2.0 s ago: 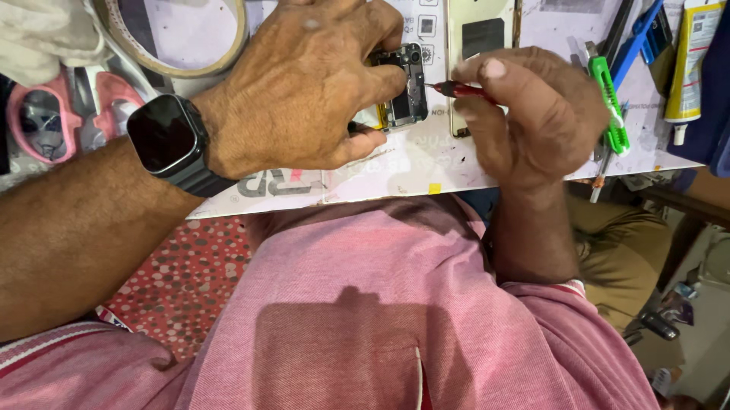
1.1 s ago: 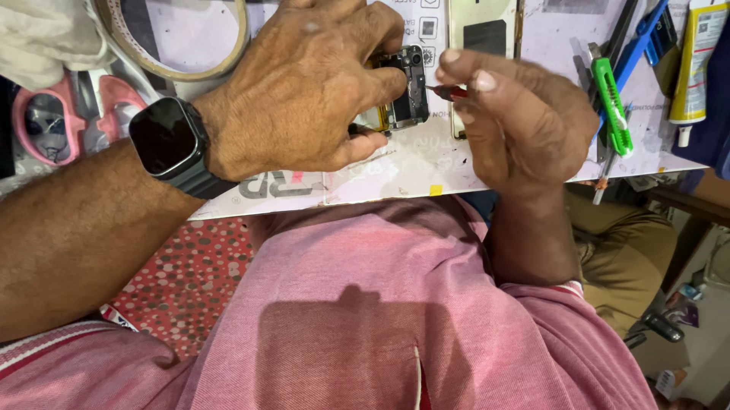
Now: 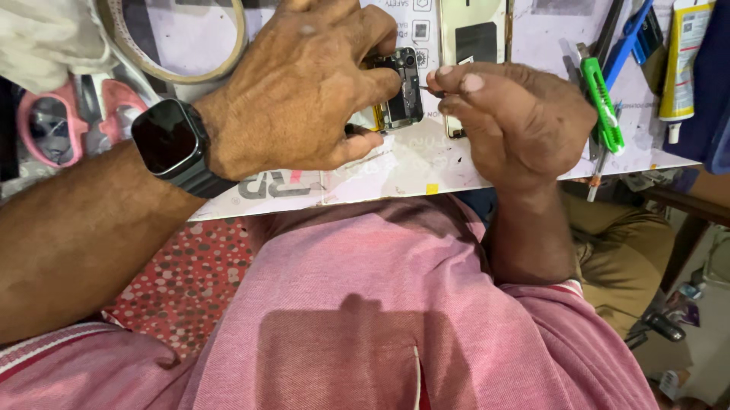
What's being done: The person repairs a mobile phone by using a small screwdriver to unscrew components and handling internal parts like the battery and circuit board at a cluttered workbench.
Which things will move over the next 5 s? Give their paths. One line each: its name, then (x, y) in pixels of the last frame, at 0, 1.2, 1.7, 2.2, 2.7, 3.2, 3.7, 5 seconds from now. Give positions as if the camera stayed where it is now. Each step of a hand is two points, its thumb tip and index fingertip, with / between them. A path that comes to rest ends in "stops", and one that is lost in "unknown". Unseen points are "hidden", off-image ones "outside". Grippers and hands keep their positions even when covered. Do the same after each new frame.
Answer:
red precision screwdriver: (447, 95) (461, 93) (472, 95) (467, 85) (469, 81) (492, 65) (534, 92) (509, 88)
left hand: (373, 143)/(380, 93) (370, 143)/(377, 97) (372, 144)/(379, 95) (373, 146)/(381, 94) (373, 145)/(376, 94) (376, 145)/(376, 95) (378, 143)/(381, 94) (380, 117)/(388, 85)
right hand: (445, 88)/(466, 77) (463, 95)/(480, 69) (453, 88)/(487, 81) (450, 78)/(474, 46) (434, 78)/(489, 43) (478, 65)/(542, 33) (527, 87)/(611, 70) (496, 84)/(590, 55)

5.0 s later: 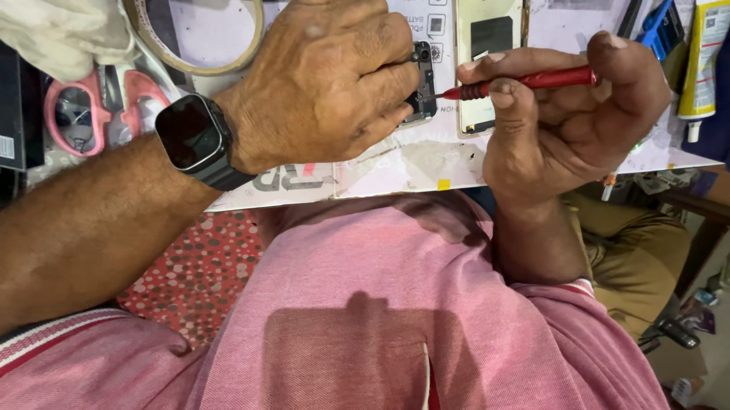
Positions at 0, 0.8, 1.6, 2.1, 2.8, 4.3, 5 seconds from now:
red precision screwdriver: (522, 83) (525, 80) (527, 95) (523, 105) (511, 100) (487, 100) (485, 100)
left hand: (390, 112)/(399, 80) (388, 107)/(383, 96) (395, 109)/(386, 95) (396, 113)/(392, 85) (389, 136)/(396, 83) (383, 131)/(382, 79) (385, 137)/(384, 74)
right hand: (509, 79)/(608, 48) (505, 77)/(612, 38) (525, 91)/(634, 70) (521, 102)/(620, 86) (510, 96)/(585, 83) (480, 107)/(546, 67) (476, 107)/(545, 79)

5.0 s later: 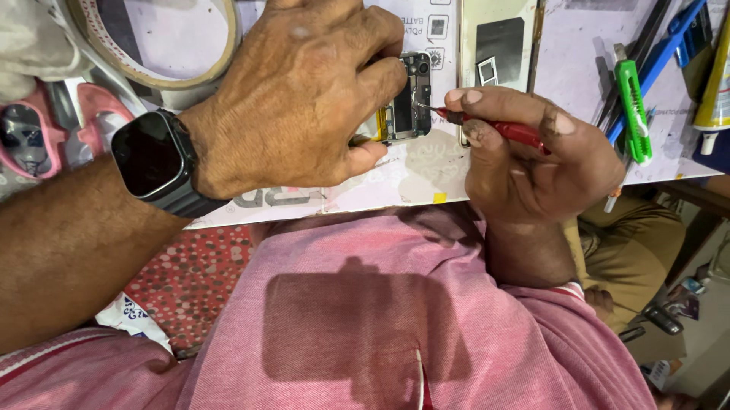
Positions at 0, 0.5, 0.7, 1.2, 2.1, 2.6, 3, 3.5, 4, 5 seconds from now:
red precision screwdriver: (493, 126) (527, 134) (517, 146) (500, 140) (496, 137) (472, 141) (463, 129) (469, 110) (462, 114) (462, 122)
left hand: (380, 149)/(381, 83) (381, 147)/(381, 82) (379, 150)/(383, 83) (378, 154)/(383, 86) (376, 152)/(380, 87) (375, 150)/(382, 79) (371, 134)/(381, 60) (369, 129)/(384, 50) stops
right hand: (482, 128)/(563, 118) (539, 140)/(654, 115) (509, 150)/(600, 128) (501, 145)/(584, 129) (492, 136)/(570, 124) (450, 160)/(516, 132) (475, 133)/(509, 127) (465, 108)/(500, 90) (478, 107)/(501, 83) (467, 124)/(487, 101)

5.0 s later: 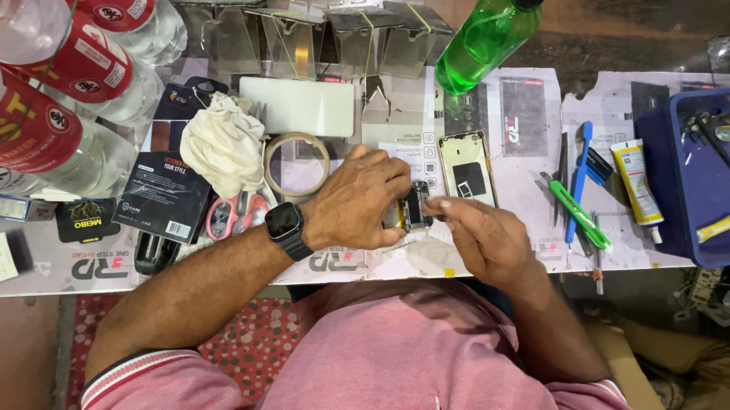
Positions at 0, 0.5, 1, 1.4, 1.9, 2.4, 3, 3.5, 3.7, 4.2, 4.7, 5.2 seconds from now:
right hand: (446, 220)/(445, 203) (458, 217)/(442, 196) (453, 218)/(443, 201) (443, 221)/(443, 204) (438, 222)/(440, 204) (450, 209)/(452, 197) (439, 208)/(441, 199) (446, 209)/(443, 205) (437, 207)/(445, 196) (449, 203)/(448, 196) (450, 206)/(450, 199) (442, 207)/(446, 200)

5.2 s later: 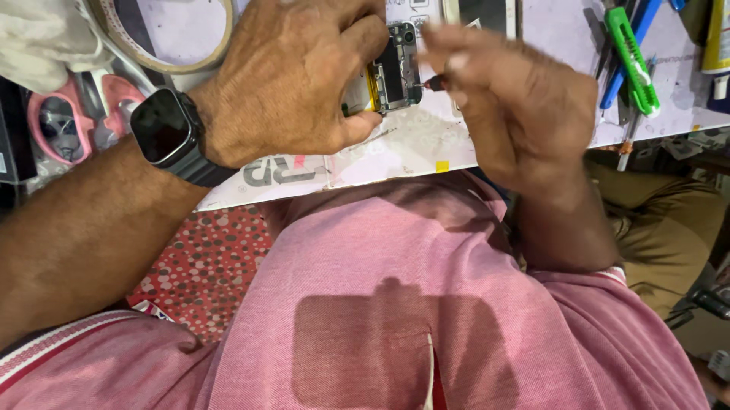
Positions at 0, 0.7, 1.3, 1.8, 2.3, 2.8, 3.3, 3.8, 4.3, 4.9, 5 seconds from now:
red precision screwdriver: (443, 83) (449, 84) (461, 81) (442, 93) (602, 67) (578, 61) (590, 58) outside outside stops
left hand: (373, 112)/(372, 41) (371, 115)/(372, 39) (370, 112)/(372, 41) (376, 118)/(374, 46) (377, 119)/(367, 50) (376, 113)/(367, 55) (382, 117)/(372, 43) (402, 62)/(396, 15) (397, 57)/(390, 10) (395, 46)/(386, 23) (395, 44)/(386, 20)
right hand: (447, 75)/(458, 62) (440, 75)/(459, 63) (434, 78)/(480, 51) (433, 100)/(463, 86) (595, 59)/(700, 34) (571, 55)/(652, 32) (580, 56)/(672, 31) outside outside outside outside

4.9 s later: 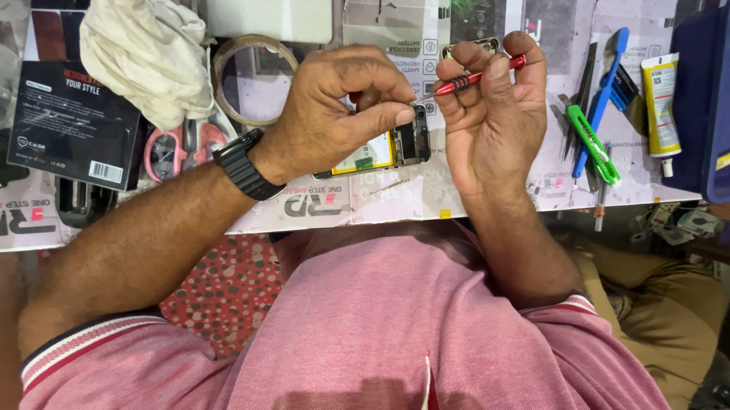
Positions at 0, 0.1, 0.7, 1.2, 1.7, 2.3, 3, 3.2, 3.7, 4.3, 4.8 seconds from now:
red precision screwdriver: (473, 79) (474, 79) (469, 79) (481, 83) (508, 120) (506, 119) (505, 117) (506, 118) (505, 115) (502, 121) (507, 145)
left hand: (411, 117)/(405, 102) (410, 116)/(405, 100) (407, 112)/(404, 101) (400, 104)/(399, 96) (402, 117)/(396, 114) (405, 118)/(402, 110) (405, 121)/(400, 109) (407, 120)/(397, 115) (406, 121)/(401, 110) (408, 125)/(402, 108) (388, 154)/(399, 100)
right hand: (507, 62)/(510, 39) (506, 61)/(510, 38) (501, 62)/(505, 39) (504, 72)/(523, 50) (525, 125)/(587, 99) (520, 121)/(584, 97) (517, 117)/(578, 94) (520, 119)/(582, 93) (515, 117)/(578, 91) (512, 122)/(570, 106) (519, 149)/(566, 139)

